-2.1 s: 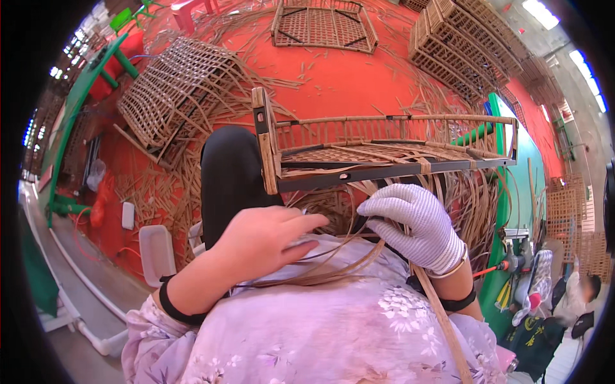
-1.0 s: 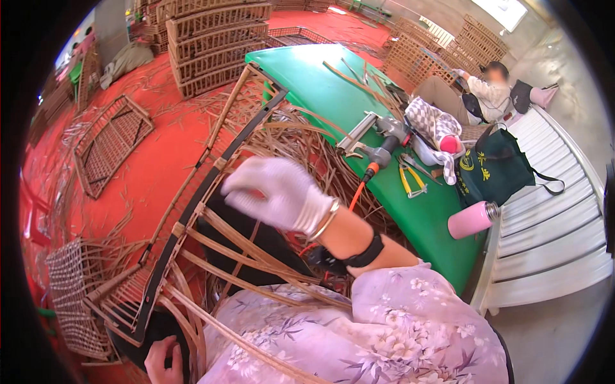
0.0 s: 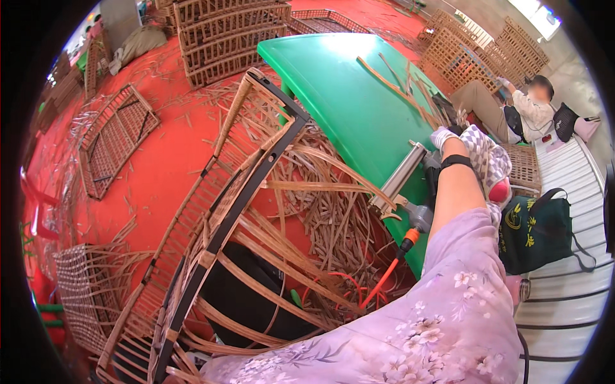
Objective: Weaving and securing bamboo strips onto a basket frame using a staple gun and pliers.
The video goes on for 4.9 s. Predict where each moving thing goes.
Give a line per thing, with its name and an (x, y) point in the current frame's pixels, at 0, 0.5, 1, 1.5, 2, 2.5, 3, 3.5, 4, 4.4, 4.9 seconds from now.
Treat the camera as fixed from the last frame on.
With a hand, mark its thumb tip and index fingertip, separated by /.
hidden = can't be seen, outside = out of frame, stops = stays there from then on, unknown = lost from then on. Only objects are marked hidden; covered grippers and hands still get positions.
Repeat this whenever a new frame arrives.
woven basket frame with black metal rim: (209, 221) (209, 221) (209, 221) (209, 221) (209, 221) (209, 221) (195, 256) (176, 282) (152, 329) outside outside
short bamboo strip: (425, 101) (415, 108) (400, 105) (173, 316) (108, 379) (95, 375) hidden (102, 364) (90, 342) (77, 342) hidden
gray pneumatic staple gun: (413, 187) (413, 187) (413, 187) (413, 187) (413, 187) (413, 187) (416, 215) (390, 234) (232, 337) outside outside
left hand: (187, 367)/(187, 368) (189, 369)/(192, 372) (180, 380)/(186, 382) outside outside (122, 380)/(113, 368) outside/(127, 380) outside outside outside unknown
right hand: (429, 141)/(431, 140) (419, 136)/(422, 132) (435, 59)/(418, 56) (114, 379)/(93, 376) (195, 315)/(178, 281) (445, 181)/(438, 183) (379, 209)/(367, 209) (383, 217)/(363, 216) (263, 348)/(246, 296) outside/(196, 381) outside/(198, 368)

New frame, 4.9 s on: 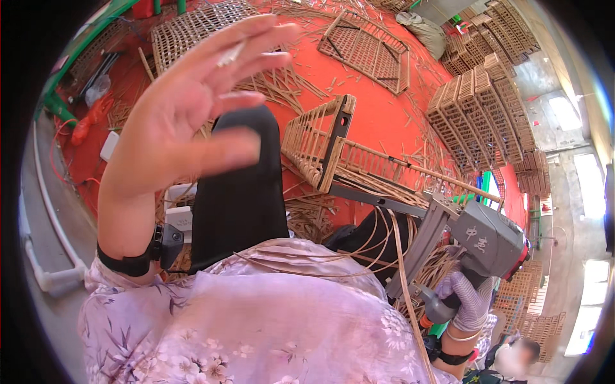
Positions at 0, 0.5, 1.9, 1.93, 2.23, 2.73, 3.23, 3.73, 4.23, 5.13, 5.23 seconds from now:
woven basket frame with black metal rim: (394, 178) (394, 178) (394, 178) (394, 178) (394, 178) (394, 178) (394, 178) (407, 185) (404, 180) stops
short bamboo strip: (229, 58) (174, 93) (287, 148) (287, 138) (272, 144) (356, 190) (377, 152) (372, 120) (374, 105) (384, 106) (385, 105)
gray pneumatic staple gun: (466, 250) (469, 252) (474, 258) (475, 259) (470, 258) (466, 255) (468, 257) (453, 255) (439, 246) (414, 237) (414, 237)
left hand: (245, 119)/(272, 30) (134, 25)/(173, 18) (280, 173)/(299, 191) (285, 180)/(304, 202) (287, 191)/(295, 218) (278, 181)/(296, 197) (337, 186)/(347, 174) (351, 167)/(346, 170) (349, 161)/(336, 155) (353, 157)/(342, 151) (354, 157)/(342, 150)
right hand: (453, 274)/(462, 251) (465, 270)/(467, 251) (467, 276)/(468, 255) (466, 276)/(467, 255) (462, 274)/(462, 254) (452, 276)/(459, 256) (453, 278)/(460, 256) (426, 289)/(437, 268) (413, 286)/(422, 266) (410, 272)/(399, 254) (410, 273)/(399, 255)

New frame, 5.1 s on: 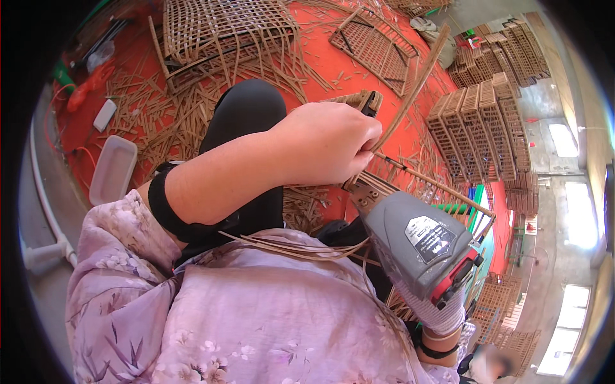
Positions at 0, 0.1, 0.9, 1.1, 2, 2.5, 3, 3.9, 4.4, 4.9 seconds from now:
woven basket frame with black metal rim: (413, 180) (413, 180) (412, 182) (411, 182) (421, 197) (418, 199) (405, 195) (418, 200) (409, 190) (412, 193)
short bamboo strip: (404, 108) (405, 107) (402, 108) (401, 107) (372, 113) (361, 105) (329, 76) (367, 111) (367, 110) (359, 121)
gray pneumatic staple gun: (415, 242) (415, 242) (412, 245) (409, 245) (464, 311) (438, 327) (432, 317) (453, 316) stops
left hand: (364, 155)/(353, 146) (365, 154)/(354, 146) (365, 157)/(355, 148) (364, 156)/(353, 147) (333, 176)/(349, 148) (320, 181)/(334, 150) (279, 151)/(291, 120) (319, 191)/(340, 162) (317, 192)/(340, 166) (312, 191)/(338, 165)
right hand: (407, 276)/(397, 257) (407, 276)/(397, 258) (408, 277)/(399, 267) (401, 275)/(397, 270) (467, 311)/(464, 307) (451, 325)/(447, 323) (443, 327)/(439, 326) (470, 278)/(467, 277) (367, 209)/(377, 191) (345, 203)/(353, 180)

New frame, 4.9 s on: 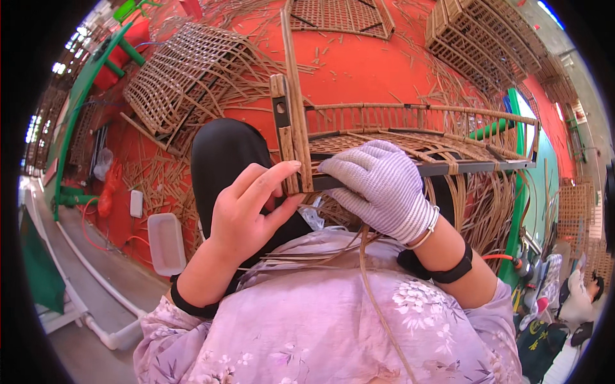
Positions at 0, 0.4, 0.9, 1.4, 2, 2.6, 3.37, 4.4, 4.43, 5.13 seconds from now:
woven basket frame with black metal rim: (408, 144) (413, 144) (419, 148) (412, 149) (415, 147) (416, 146) (424, 152) (395, 126) (393, 125) (385, 126)
short bamboo strip: (296, 104) (299, 156) (313, 158) (306, 166) (304, 169) (311, 163) (332, 248) (309, 240) (302, 239) (298, 251)
left hand: (294, 197)/(296, 163) (292, 198)/(300, 169) (299, 198)/(302, 173) (303, 196)/(306, 173) (305, 197)/(308, 174) (306, 198)/(312, 174) (320, 240)/(341, 219) (282, 188)/(285, 181) (282, 190)/(285, 182) (290, 203)/(291, 191)
right hand: (334, 193)/(328, 165) (330, 190)/(324, 167) (330, 236)/(323, 215) (330, 198)/(316, 174) (315, 189)/(307, 180) (310, 191)/(307, 195) (330, 277)/(328, 284) (367, 156)/(383, 129) (367, 156)/(382, 128) (322, 159)/(319, 135)

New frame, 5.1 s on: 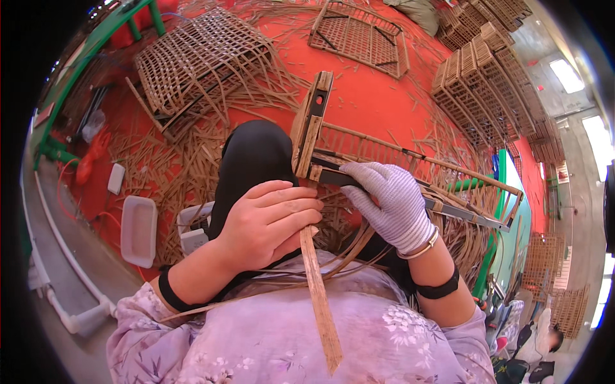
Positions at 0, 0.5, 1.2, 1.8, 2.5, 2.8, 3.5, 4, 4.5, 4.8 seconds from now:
woven basket frame with black metal rim: (408, 178) (413, 181) (414, 182) (418, 187) (419, 186) (420, 187) (419, 183) (412, 186) stops
short bamboo strip: (313, 274) (337, 225) (366, 193) (318, 153) (303, 162) (335, 147) (310, 166) (319, 172) (318, 172) (320, 165)
left hand: (313, 228)/(315, 216) (325, 234)/(319, 230) (337, 229)/(315, 244) (342, 117)/(331, 111) (325, 123)/(314, 116) (320, 145)/(331, 118) (306, 177)/(310, 162) (311, 180)/(312, 167) (313, 183)/(315, 169) (314, 183)/(325, 167)
right hand: (347, 193)/(348, 169) (337, 188)/(334, 165) (331, 191)/(330, 167) (330, 187)/(330, 165) (315, 187)/(316, 167) (313, 184)/(321, 170) (314, 186)/(321, 166) (318, 218)/(321, 195) (321, 184)/(310, 194) (322, 183)/(313, 201)

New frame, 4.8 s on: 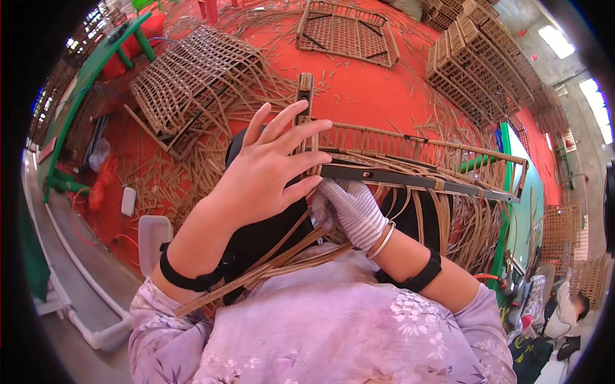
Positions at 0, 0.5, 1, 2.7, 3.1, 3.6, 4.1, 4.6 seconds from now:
short bamboo strip: (315, 158) (314, 167) (312, 166) (329, 163) (325, 166) (323, 166) stops
left hand: (311, 176)/(318, 160) (312, 181)/(317, 163) (309, 178)/(314, 161) (319, 163)/(318, 157) (317, 166)/(319, 159) (306, 167)/(313, 162) (308, 177)/(307, 169) (314, 182)/(319, 162)
right hand: (320, 175)/(314, 195) (320, 173)/(311, 194) (317, 177)/(309, 201) (329, 124)/(346, 133) (321, 130)/(333, 138) (317, 136)/(329, 145) stops

